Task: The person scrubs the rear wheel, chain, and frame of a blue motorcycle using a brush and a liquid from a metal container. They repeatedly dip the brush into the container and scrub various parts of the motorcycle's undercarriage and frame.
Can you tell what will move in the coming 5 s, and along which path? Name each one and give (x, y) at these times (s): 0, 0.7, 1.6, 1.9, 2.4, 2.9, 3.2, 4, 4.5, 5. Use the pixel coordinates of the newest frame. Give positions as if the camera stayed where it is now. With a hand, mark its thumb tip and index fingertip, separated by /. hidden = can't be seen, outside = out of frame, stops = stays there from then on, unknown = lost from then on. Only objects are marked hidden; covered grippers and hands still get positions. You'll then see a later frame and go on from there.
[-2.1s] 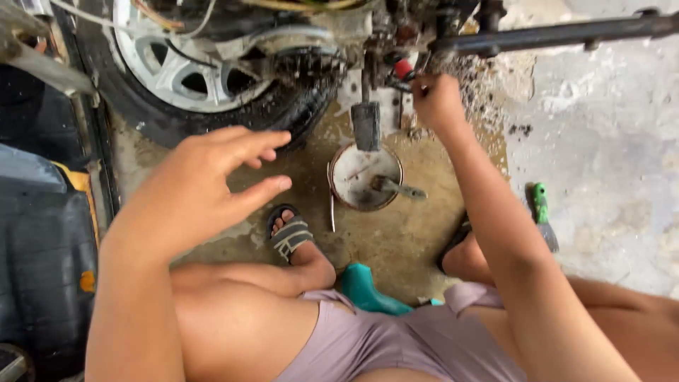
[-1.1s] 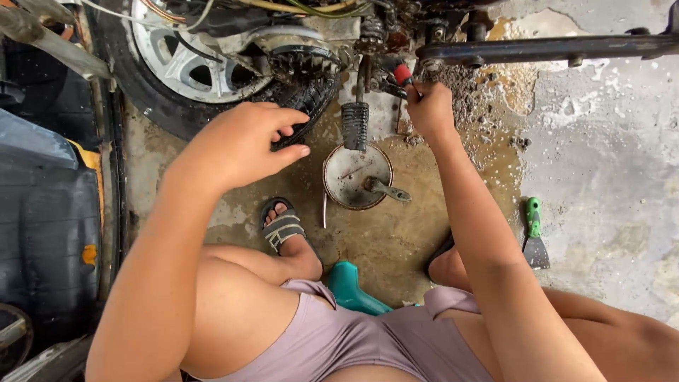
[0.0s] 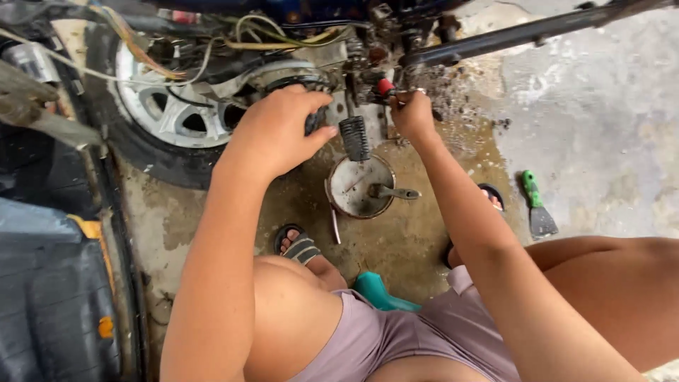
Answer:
round brush with red collar and black handle: (387, 89) (389, 84) (384, 84) (392, 88) (402, 83) (413, 77) (405, 90) (382, 79) (386, 72) (423, 82)
left hand: (328, 133)/(328, 107) (331, 138)/(329, 115) (325, 139)/(317, 122) (324, 134)/(311, 129) (313, 145)/(304, 130) (319, 144)/(308, 126) (316, 142)/(301, 139) (315, 161)/(309, 130) (306, 166)/(305, 136) (306, 168)/(303, 140)
right hand: (394, 99)/(393, 97) (400, 94)/(397, 92) (395, 95)/(405, 111) (397, 97)/(398, 108) (407, 97)/(408, 95) (418, 90)/(419, 86) (408, 103)/(409, 118) (389, 91)/(383, 112) (394, 89)/(380, 88) (424, 96)/(411, 101)

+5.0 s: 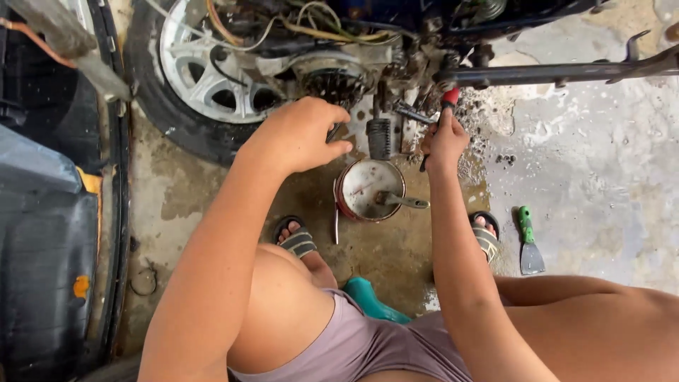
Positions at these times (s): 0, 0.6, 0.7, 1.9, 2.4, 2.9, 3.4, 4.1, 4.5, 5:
round brush with red collar and black handle: (450, 100) (484, 90) (482, 86) (494, 88) (487, 102) (524, 91) (606, 80) (514, 52) (475, 159) (359, 186)
left hand: (343, 145)/(342, 121) (374, 134)/(368, 115) (374, 133)/(366, 115) (383, 134)/(380, 105) (385, 154)/(377, 112) (397, 158)/(388, 116) (408, 136)/(404, 103) (405, 127)/(404, 94) (393, 126)/(394, 93) (394, 134)/(397, 103)
right hand: (449, 113)/(435, 115) (454, 112)/(448, 111) (453, 107)/(444, 106) (459, 100)/(456, 116) (445, 109)/(449, 121) (465, 90)/(476, 113) (548, 112)/(539, 108) (502, 64)/(502, 62) (480, 159)/(471, 152) (358, 191)/(362, 188)

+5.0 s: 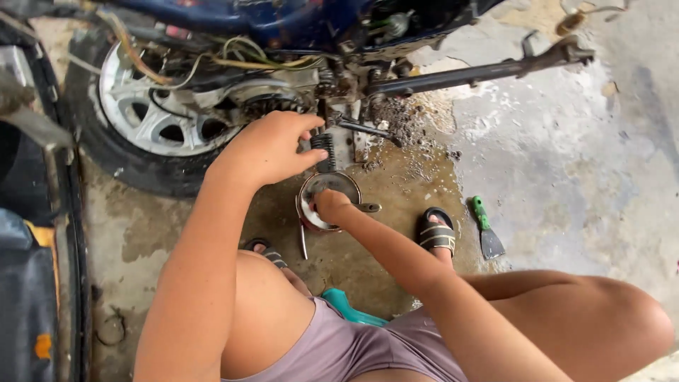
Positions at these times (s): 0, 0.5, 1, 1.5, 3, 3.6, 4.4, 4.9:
round brush with red collar and black handle: (315, 203) (540, 106) (473, 94) (438, 98) (369, 187) (344, 197) stops
wooden scrub brush: hidden hidden hidden (324, 200) (324, 200) (320, 200) (486, 82) (488, 82)
left hand: (319, 152)/(321, 123) (373, 138)/(375, 113) (371, 135)/(369, 115) (364, 132)/(365, 112) (338, 132)/(339, 103) (290, 161)/(295, 129) (331, 132)/(331, 107) (345, 128)/(343, 107)
right hand: (321, 207)/(325, 203) (542, 113)/(546, 116) (472, 110)/(464, 120) (437, 116)/(426, 122) (387, 196)/(380, 192) (317, 212)/(316, 190) (456, 101)/(489, 77) (462, 103)/(484, 78)

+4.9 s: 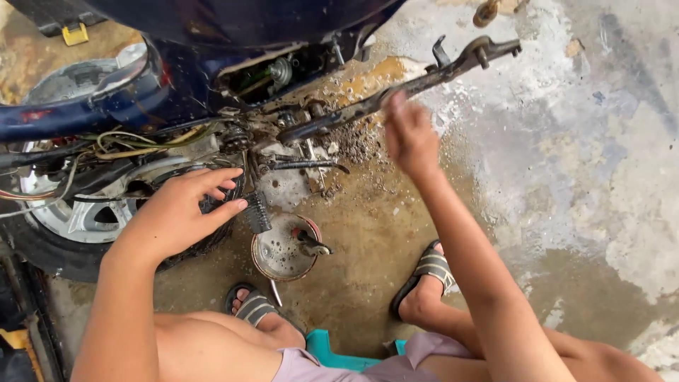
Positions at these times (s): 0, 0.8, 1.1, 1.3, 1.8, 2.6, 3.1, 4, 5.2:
wooden scrub brush: (397, 112) (429, 94) (424, 95) (413, 89) (360, 129) (296, 148) (332, 132) (285, 136) (267, 154)
right hand: (392, 124)/(403, 99) (417, 110)/(426, 94) (425, 104)/(441, 82) (409, 103)/(424, 80) (376, 119)/(365, 107) (321, 143)/(314, 122) (355, 143)/(337, 118) (313, 146)/(328, 138) (292, 151)/(317, 143)

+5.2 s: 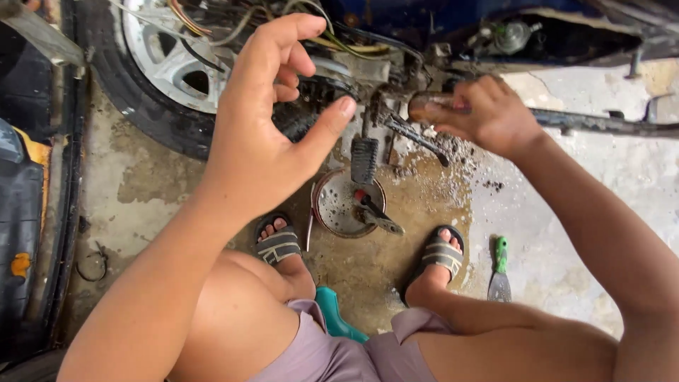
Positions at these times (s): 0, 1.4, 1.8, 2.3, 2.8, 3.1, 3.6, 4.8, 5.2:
wooden scrub brush: (439, 106) (485, 106) (478, 101) (448, 95) (497, 107) (497, 101) (476, 91) (554, 107) (550, 112)
left hand: (336, 98)/(312, 30) (324, 106)/(282, 59) (303, 99)/(256, 34) (312, 109)/(255, 42) (316, 105)/(270, 17) (333, 109)/(299, 12) (328, 123)/(293, 31) (439, 113)/(435, 86) (448, 95)/(452, 92)
right hand: (435, 113)/(459, 118) (461, 123)/(496, 103) (453, 113)/(477, 111) (442, 108)/(463, 106) (471, 122)/(509, 93) (470, 114)/(492, 96) (457, 111)/(464, 87) (536, 124)/(550, 100) (534, 126)/(547, 104)

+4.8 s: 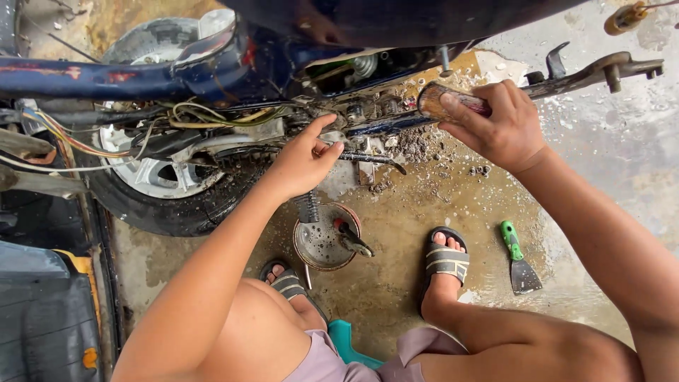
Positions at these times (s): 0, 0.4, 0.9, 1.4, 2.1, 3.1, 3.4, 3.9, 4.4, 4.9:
wooden scrub brush: (452, 102) (450, 107) (454, 106) (416, 110) (410, 128) (343, 218) (333, 225) (511, 154) (505, 120) (592, 105)
left hand: (337, 147)/(334, 122) (349, 125)/(356, 120) (352, 123)/(359, 119) (317, 161)/(323, 144) (240, 194)/(251, 164) (256, 217)/(271, 186) (334, 189)/(344, 158) (387, 186)/(391, 159) (383, 198)/(383, 170) (390, 212)/(389, 182)
right hand: (446, 121)/(441, 98) (443, 124)/(441, 102) (439, 129)/(448, 101) (414, 137)/(408, 110) (402, 150)/(401, 143) (341, 232)/(344, 225) (324, 234)/(327, 221) (514, 145)/(536, 134) (500, 114)/(519, 107) (586, 108)/(606, 97)

